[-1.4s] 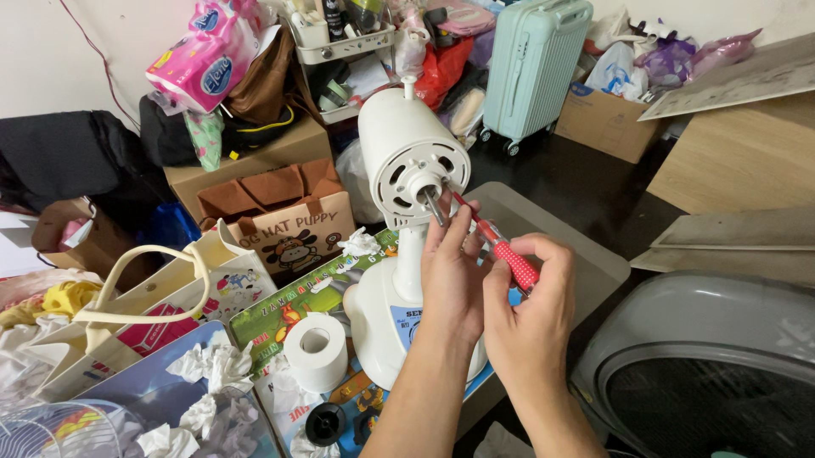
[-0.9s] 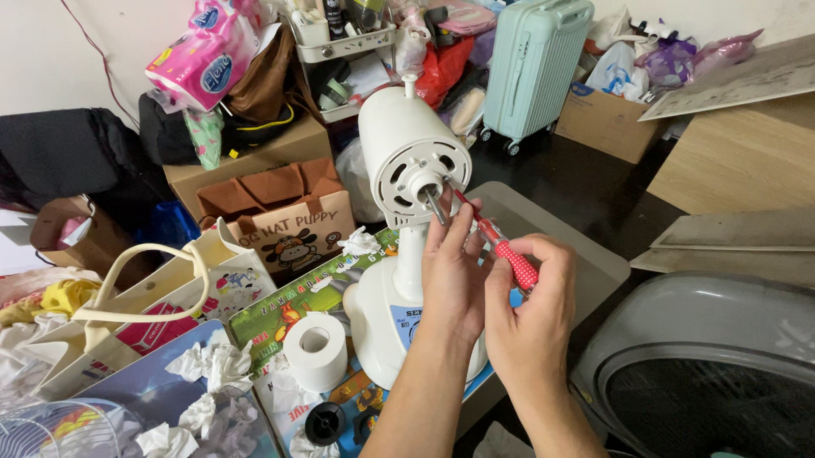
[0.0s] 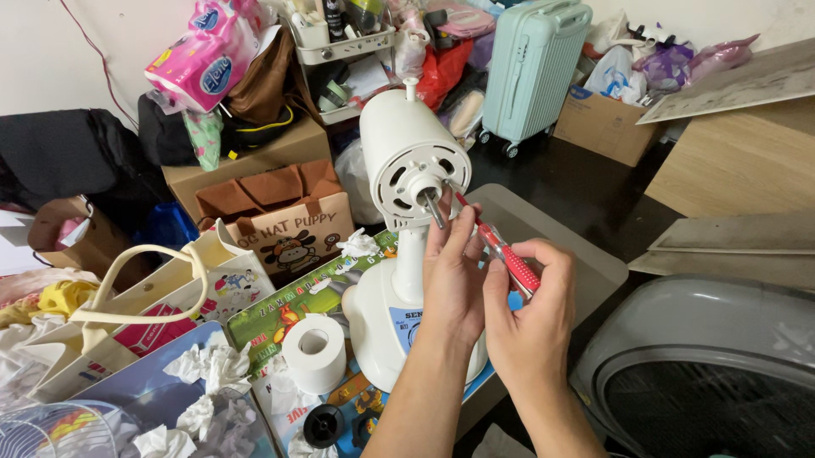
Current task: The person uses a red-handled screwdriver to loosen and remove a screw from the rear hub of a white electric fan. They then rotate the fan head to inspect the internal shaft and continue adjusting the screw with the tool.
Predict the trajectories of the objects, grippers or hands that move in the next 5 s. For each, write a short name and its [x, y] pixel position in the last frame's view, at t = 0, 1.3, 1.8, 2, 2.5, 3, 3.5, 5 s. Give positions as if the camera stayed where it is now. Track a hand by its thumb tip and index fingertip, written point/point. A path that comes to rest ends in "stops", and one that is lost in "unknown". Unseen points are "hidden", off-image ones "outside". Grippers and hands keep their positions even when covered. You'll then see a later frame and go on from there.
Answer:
red-handled screwdriver: [502, 251] [498, 251] [499, 249] [503, 251] [497, 246] [515, 247] [523, 256] [511, 259]
left hand: [466, 214]/[455, 192] [466, 211]/[463, 199] [467, 211]/[462, 196] [466, 212]/[457, 190] [463, 208]/[462, 198] [447, 219]/[453, 210] [446, 219]/[455, 210] [444, 207]/[453, 199]
right hand: [495, 264]/[521, 246] [491, 264]/[523, 239] [486, 271]/[533, 236] [497, 260]/[527, 239] [498, 260]/[512, 241] [543, 251]/[536, 246] [531, 259]/[540, 250] [510, 274]/[528, 251]

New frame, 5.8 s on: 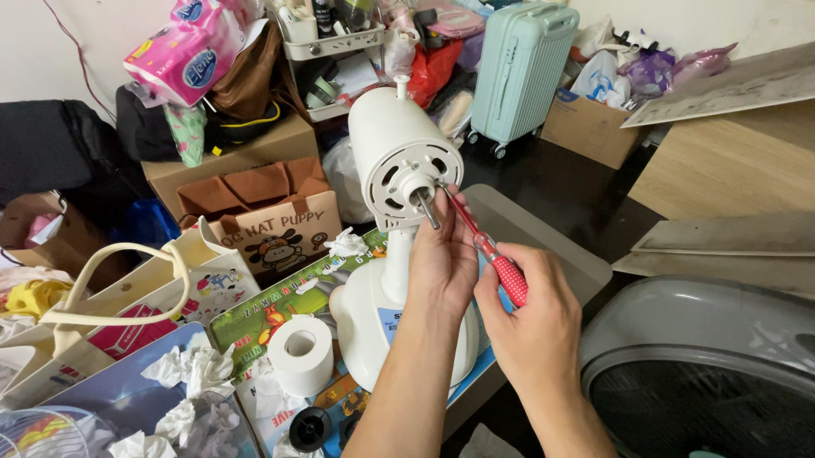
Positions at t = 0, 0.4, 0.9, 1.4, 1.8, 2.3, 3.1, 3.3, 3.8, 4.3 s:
left hand: [435, 194]/[449, 189] [437, 193]/[451, 190] [434, 199]/[445, 192] [439, 199]/[451, 194] [438, 200]/[450, 196] [437, 197]/[449, 198] [440, 196]/[452, 200] [437, 198]/[450, 200] [435, 199]/[452, 209] [433, 198]/[449, 207]
right hand: [487, 269]/[505, 247] [482, 266]/[501, 246] [474, 264]/[492, 242] [473, 263]/[493, 243] [472, 261]/[492, 243] [473, 262]/[494, 244] [479, 260]/[498, 245] [483, 260]/[500, 243] [490, 261]/[505, 244] [491, 263]/[506, 247]

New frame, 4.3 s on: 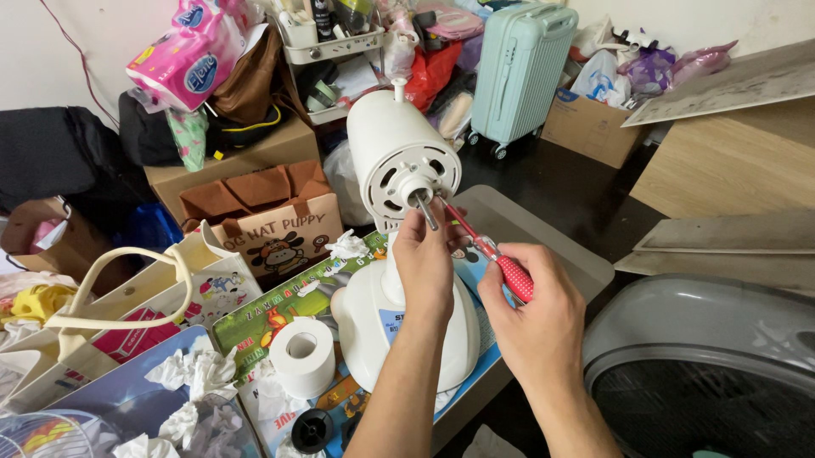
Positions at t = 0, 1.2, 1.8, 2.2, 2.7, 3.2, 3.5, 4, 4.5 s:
red-handled screwdriver: [494, 254] [479, 250] stops
left hand: [434, 200]/[450, 209] [433, 200]/[444, 190] [438, 202]/[453, 197] [438, 200]/[448, 200] [436, 199]/[448, 204] [440, 196]/[451, 203] [440, 196]/[448, 200] stops
right hand: [491, 263]/[506, 248] [474, 263]/[492, 242] [472, 262]/[489, 246] [465, 272]/[502, 245] [470, 265]/[495, 231] [479, 260]/[503, 233] [481, 260]/[513, 234] [475, 268]/[502, 235] [479, 261]/[510, 236]

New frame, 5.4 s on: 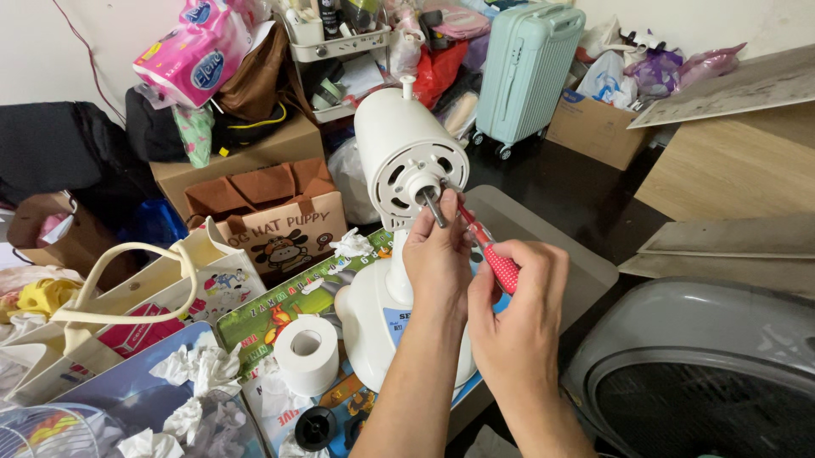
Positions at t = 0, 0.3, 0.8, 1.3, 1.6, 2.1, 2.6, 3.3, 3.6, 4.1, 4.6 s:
right hand: [483, 267]/[504, 241] [479, 273]/[498, 242] [478, 272]/[495, 249] [480, 271]/[500, 252] [491, 264]/[514, 251] [489, 264]/[511, 252] [484, 270]/[508, 250] [495, 259]/[514, 249] [488, 268]/[505, 246] [498, 258]/[506, 241] [485, 262]/[499, 236]

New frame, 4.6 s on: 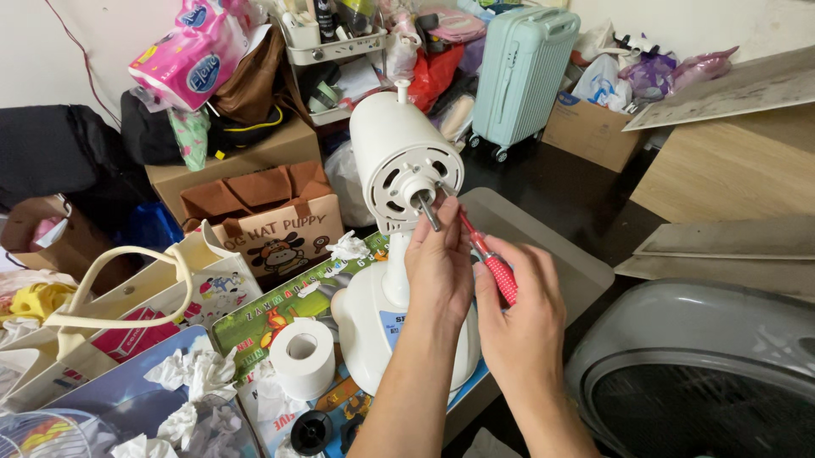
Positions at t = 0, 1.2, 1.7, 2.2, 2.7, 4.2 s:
right hand: [480, 265]/[494, 239] [483, 274]/[513, 243] [487, 267]/[516, 250] [497, 263]/[515, 252] [482, 268]/[506, 249] [487, 265]/[511, 243]

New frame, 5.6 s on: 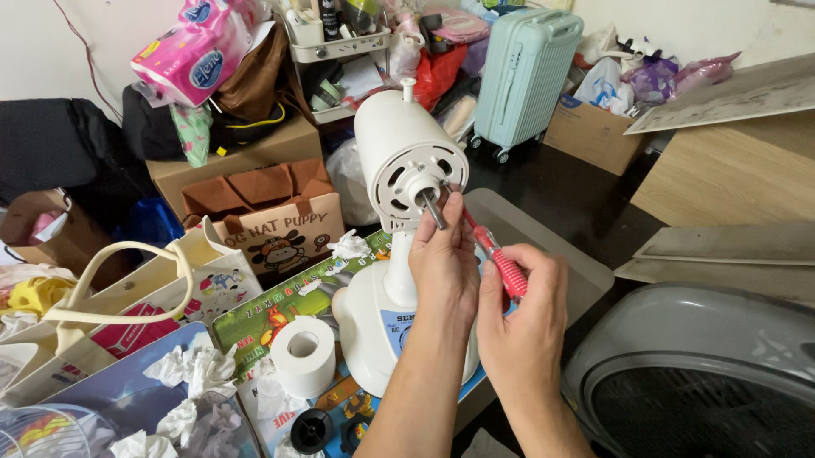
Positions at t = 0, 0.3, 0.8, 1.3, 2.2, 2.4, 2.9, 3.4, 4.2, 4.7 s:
left hand: [452, 202]/[450, 193] [454, 203]/[449, 193] [454, 205]/[448, 194] [453, 205]/[450, 195] [453, 202]/[454, 192] [452, 201]/[451, 194] [451, 200]/[450, 193] [452, 199]/[449, 192] [454, 206]/[468, 198] [461, 226]/[489, 217]
right hand: [489, 266]/[512, 249] [488, 265]/[519, 246] [509, 254]/[522, 244] [498, 261]/[519, 248] [489, 268]/[519, 245] [488, 262]/[506, 242] stops

